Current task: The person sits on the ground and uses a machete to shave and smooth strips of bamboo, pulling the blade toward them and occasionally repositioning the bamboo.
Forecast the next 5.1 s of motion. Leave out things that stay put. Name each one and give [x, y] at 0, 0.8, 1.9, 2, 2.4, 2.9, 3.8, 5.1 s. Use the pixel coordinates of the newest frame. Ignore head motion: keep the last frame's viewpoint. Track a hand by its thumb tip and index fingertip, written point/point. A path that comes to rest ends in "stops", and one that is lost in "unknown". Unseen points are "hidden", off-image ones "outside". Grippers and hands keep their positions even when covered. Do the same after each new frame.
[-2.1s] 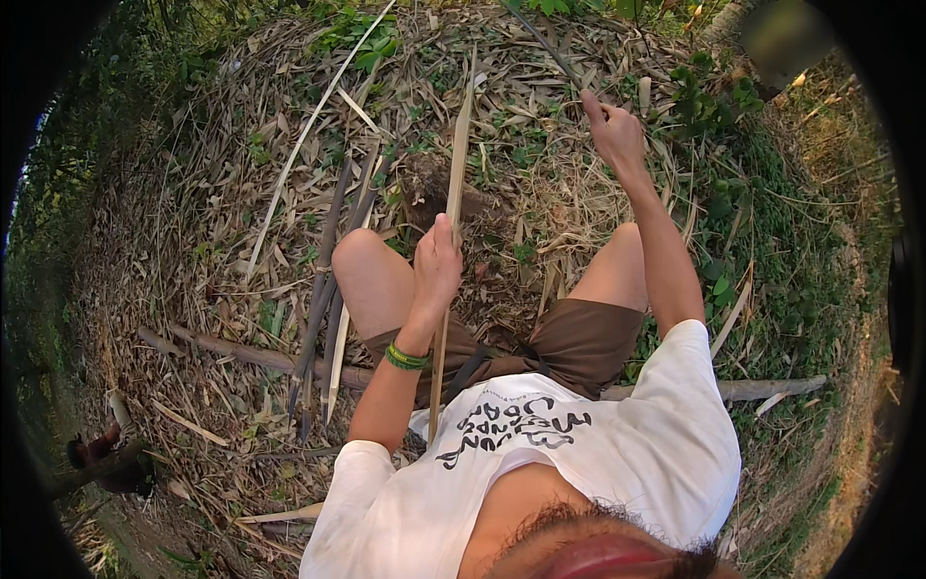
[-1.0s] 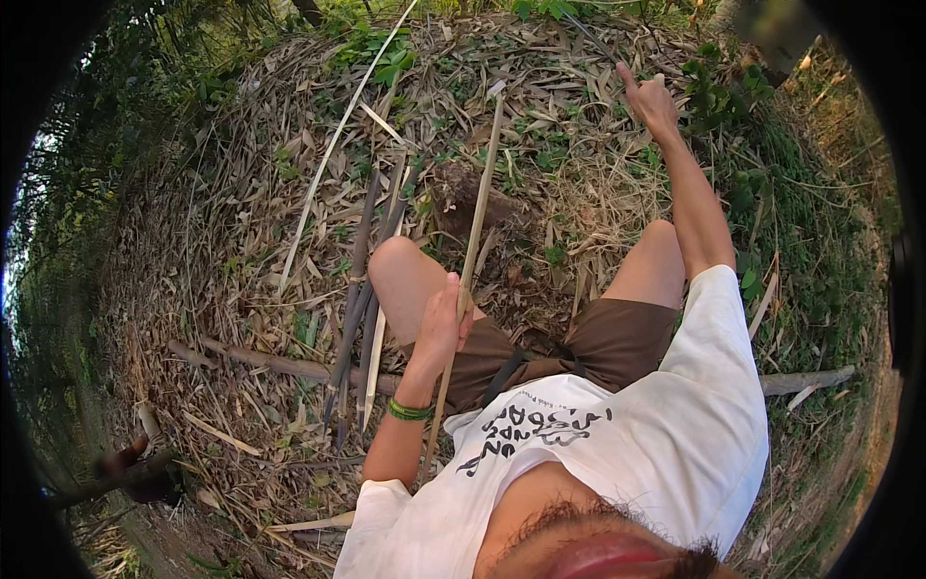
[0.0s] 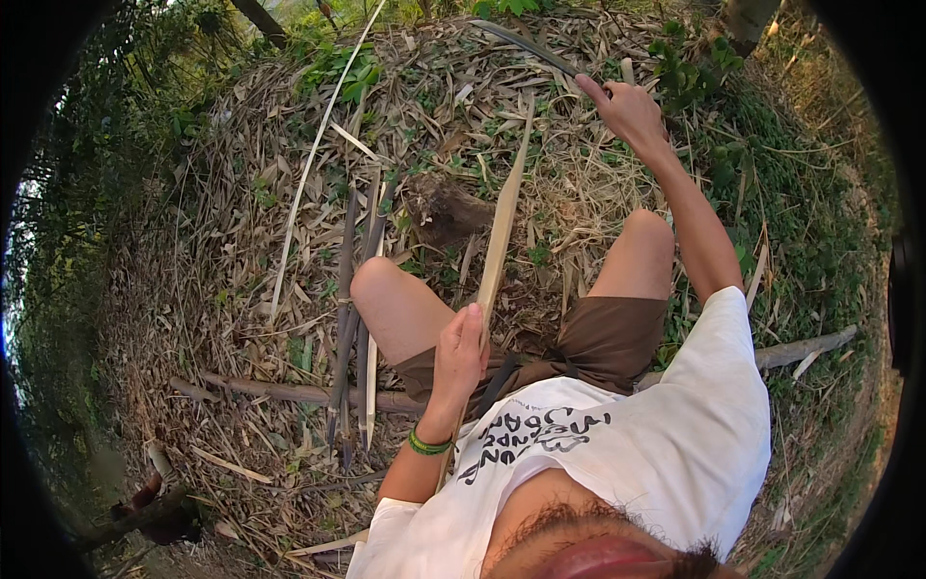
machete with a dark steel blade: [547, 55] [470, 250] [453, 261] [454, 270] [529, 79] [462, 251] [496, 142] [515, 74]
pale pointed bamboo strip: [485, 297] [479, 271] [471, 283] [469, 286] [480, 300] [474, 275] [463, 300] [447, 277]
left hand: [472, 299]/[486, 337] [474, 254]/[478, 253] [456, 263]/[478, 296] [457, 262]/[479, 296] [466, 291]/[483, 326] [475, 262]/[475, 265] [469, 303]/[466, 311] [431, 285]/[457, 305]
right hand: [575, 92]/[600, 115] [505, 256]/[540, 214] [499, 266]/[538, 245] [497, 273]/[536, 252] [565, 119]/[593, 135] [502, 265]/[543, 248] [533, 155]/[572, 151] [478, 140]/[482, 144]

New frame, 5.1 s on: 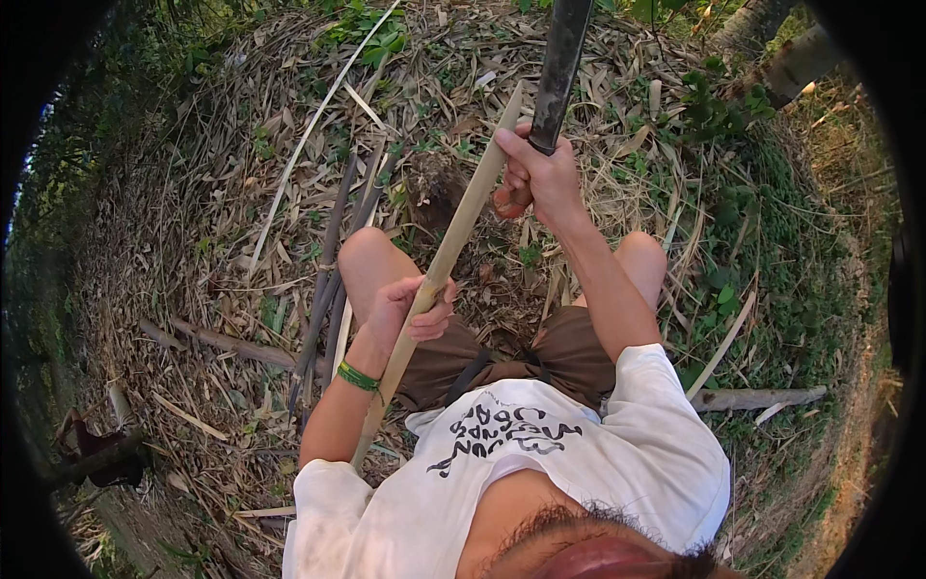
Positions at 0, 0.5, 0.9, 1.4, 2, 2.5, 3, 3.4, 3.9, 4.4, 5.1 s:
machete with a dark steel blade: [557, 75] [481, 80] [431, 190] [509, 53] [442, 207] [564, 81] [450, 231] [577, 59] [455, 197] [565, 94] [568, 70]
pale pointed bamboo strip: [441, 266] [433, 262] [437, 256] [436, 291] [458, 276] [454, 297] [459, 281] [462, 319] [467, 288] [457, 302] [473, 329]
left hand: [423, 272]/[446, 297] [447, 199]/[447, 224] [451, 200]/[452, 206] [458, 232]/[448, 255] [484, 226]/[478, 230] [481, 253]/[461, 274] [493, 240]/[485, 233] [502, 287]/[470, 293] [501, 255]/[469, 259] [491, 273]/[459, 282] [505, 309]/[470, 316]
right hand: [503, 134]/[505, 139] [474, 149]/[489, 173] [476, 218]/[516, 196] [538, 119]/[565, 138] [491, 230]/[528, 213] [580, 130]/[593, 157] [497, 247]/[539, 219] [592, 111]/[603, 145] [506, 220]/[544, 202] [580, 139]/[593, 165] [583, 122]/[593, 157]

